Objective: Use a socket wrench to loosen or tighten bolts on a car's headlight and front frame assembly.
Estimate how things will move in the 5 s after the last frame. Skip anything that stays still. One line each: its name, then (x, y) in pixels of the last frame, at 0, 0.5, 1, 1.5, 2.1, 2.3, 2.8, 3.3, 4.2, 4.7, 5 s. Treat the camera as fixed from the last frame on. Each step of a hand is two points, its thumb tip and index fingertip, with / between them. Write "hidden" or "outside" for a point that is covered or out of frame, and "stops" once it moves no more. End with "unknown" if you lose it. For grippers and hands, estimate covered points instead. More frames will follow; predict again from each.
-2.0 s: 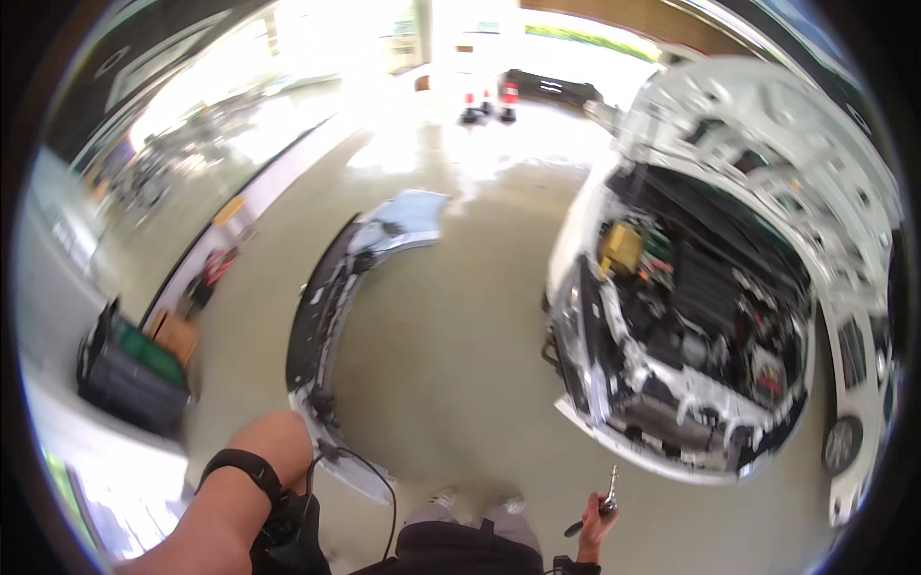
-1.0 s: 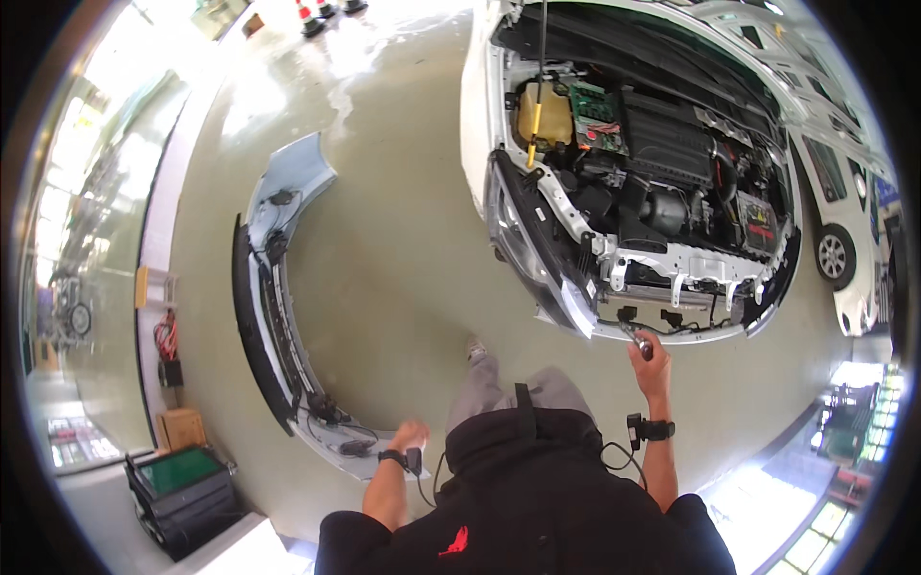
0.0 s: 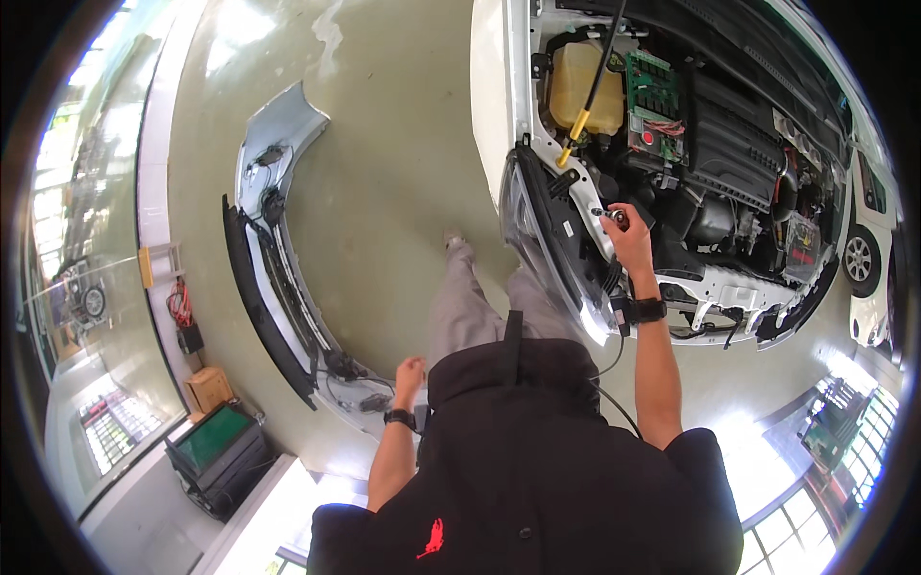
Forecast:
socket wrench with black handle: (616, 217) (610, 185) (600, 183) (599, 182) (588, 184) (588, 181) (599, 197) (587, 174) (583, 188) (594, 189) (594, 187)
left hand: (426, 358)/(428, 359) (362, 267)/(368, 266) (390, 315)/(394, 318) (392, 292)/(398, 292) (415, 321)/(420, 321) (420, 326)/(425, 328) (373, 250)/(379, 250) (408, 255)/(411, 254) (571, 195)/(573, 202) (582, 190)/(587, 199) (592, 189)/(596, 199)
right hand: (609, 215)/(616, 208) (598, 180)/(608, 182) (587, 181)/(591, 184) (593, 184)/(588, 179) (589, 192)/(584, 187) (583, 186)/(581, 182) (595, 190)/(597, 191) (598, 191)/(588, 182) (575, 183)/(597, 184) (585, 190)/(591, 184) (586, 193)/(592, 175)

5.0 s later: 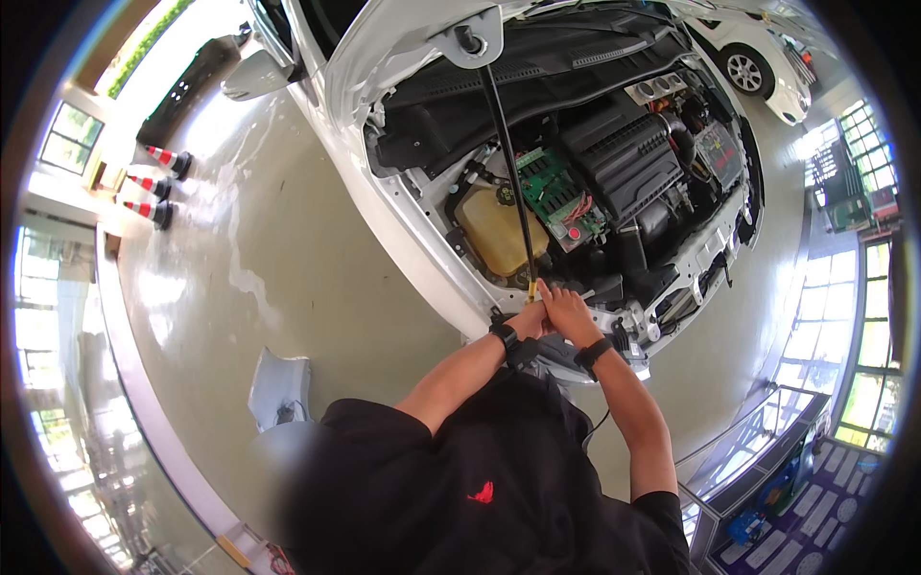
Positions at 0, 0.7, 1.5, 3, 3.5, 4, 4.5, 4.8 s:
socket wrench with black handle: (554, 295) (553, 325) (561, 311) (571, 313) (557, 323) (559, 298) (551, 327) (564, 304)
left hand: (552, 295)/(561, 300) (541, 298)/(549, 299) (532, 299)/(534, 302) (536, 304)/(539, 308) (527, 300)/(531, 302) stops
right hand: (553, 306)/(547, 290) (565, 355)/(570, 333) (596, 316)/(604, 300) (611, 300)/(606, 302) (594, 339)/(593, 347) (604, 286)/(600, 291) (583, 353)/(581, 361) (603, 302)/(600, 305)

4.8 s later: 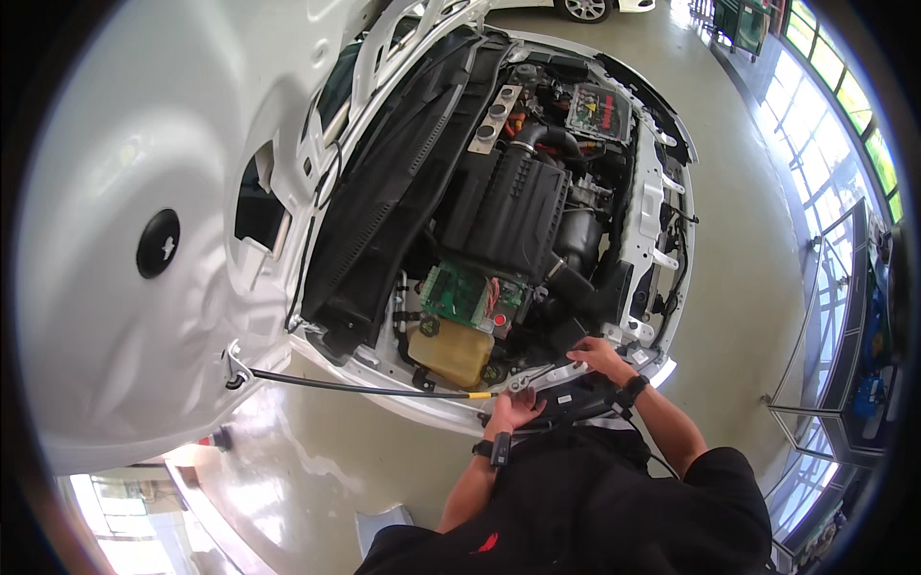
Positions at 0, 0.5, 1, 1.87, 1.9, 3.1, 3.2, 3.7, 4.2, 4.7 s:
socket wrench with black handle: (544, 372) (545, 390) (538, 370) (538, 370) (538, 372) (544, 370) (540, 371) (539, 383) (538, 393) (540, 395)
right hand: (570, 351)/(575, 352) (575, 394)/(584, 402) (567, 343)/(572, 347) (570, 339)/(573, 341) (572, 340)/(575, 345) (564, 376)/(561, 356) (564, 374)/(561, 355) (561, 388)/(561, 377) (555, 409)/(553, 397) (561, 406)/(556, 400)

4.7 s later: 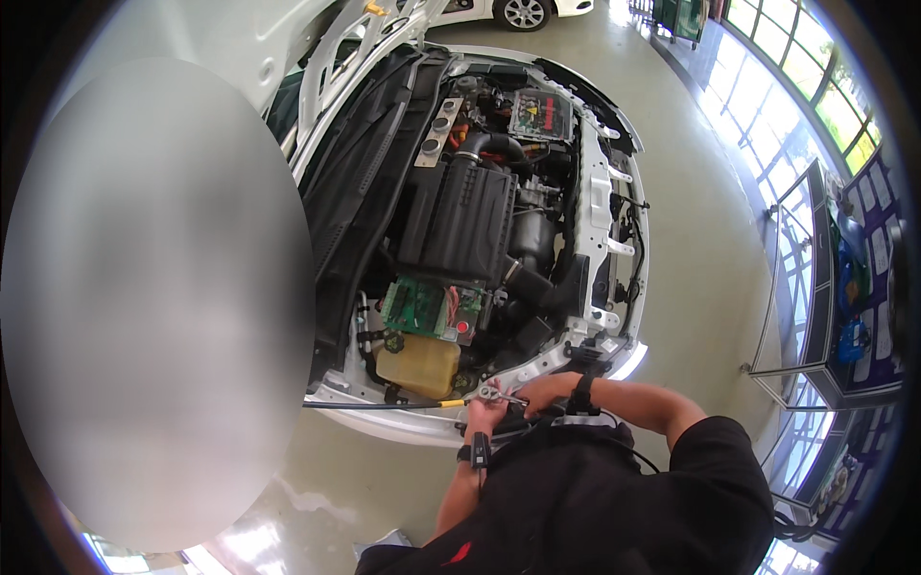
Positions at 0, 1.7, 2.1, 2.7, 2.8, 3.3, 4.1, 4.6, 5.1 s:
left hand: (482, 390)/(485, 384) (491, 389)/(495, 383) (509, 391)/(508, 384) (495, 389)/(497, 387) (491, 391)/(492, 387) (496, 386)/(501, 383) stops
right hand: (534, 407)/(528, 402) (525, 412)/(524, 407) (526, 383)/(526, 376) (529, 397)/(527, 388) (524, 410)/(522, 401) (524, 400)/(524, 386) (519, 398)/(521, 389) (524, 400)/(524, 392) (517, 397)/(512, 386)

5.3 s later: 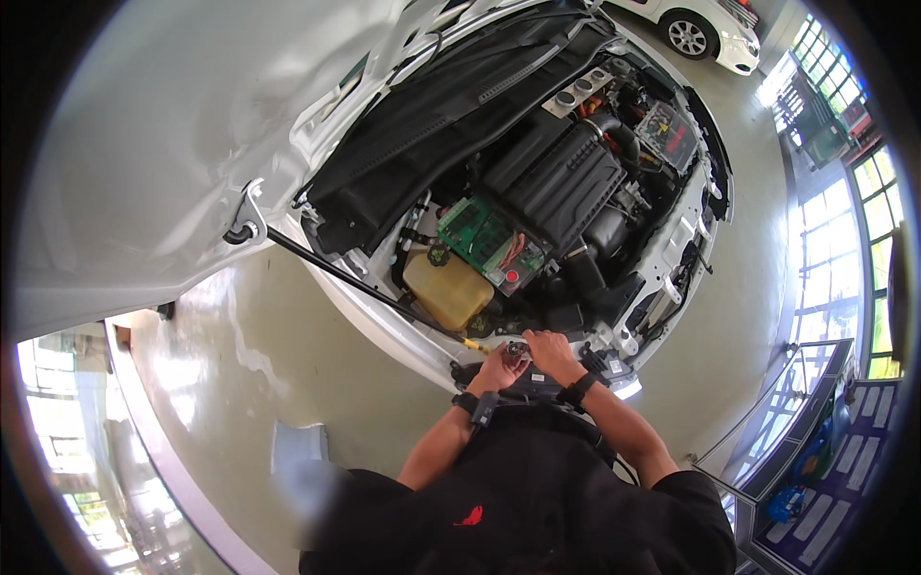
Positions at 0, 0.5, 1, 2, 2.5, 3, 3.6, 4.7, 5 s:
socket wrench with black handle: (524, 348) (520, 351) (514, 344) (509, 340) (506, 354) (500, 359) (505, 353) (523, 344) (530, 346)
right hand: (531, 349)/(530, 335) (528, 355)/(523, 340) (522, 350)/(520, 335) (523, 355)/(514, 333) (522, 359)/(509, 339) (517, 361)/(507, 344) (513, 363)/(515, 340) (521, 352)/(526, 334) (531, 336)/(534, 333)

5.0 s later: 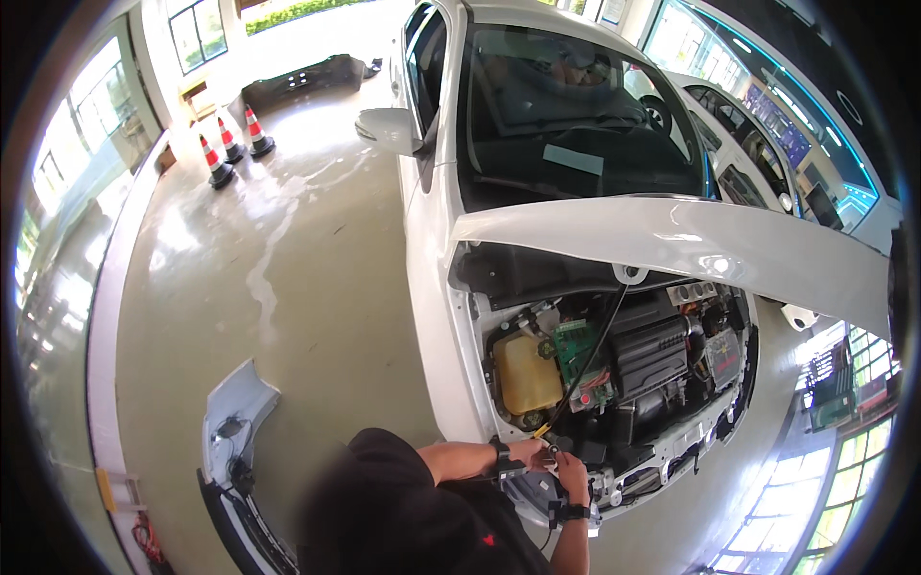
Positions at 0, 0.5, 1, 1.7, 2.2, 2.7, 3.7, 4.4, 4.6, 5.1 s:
socket wrench with black handle: (551, 459) (548, 466) (553, 449) (554, 460) (589, 476) (598, 512) (577, 533) outside outside (625, 534)
left hand: (548, 444)/(554, 449) (543, 448)/(546, 458) (547, 441)/(556, 445) (543, 466)/(549, 472) (535, 453)/(534, 446) (524, 444)/(525, 438) (520, 435)/(517, 430) (517, 432)/(516, 426) (521, 441)/(520, 436) (518, 440)/(514, 438)
right hand: (560, 452)/(560, 451) (555, 454)/(556, 451) (559, 445)/(561, 443) (565, 460)/(563, 451) (589, 477)/(589, 472) (601, 513)/(593, 513) (581, 541)/(576, 540) outside outside (625, 527)/(624, 520)

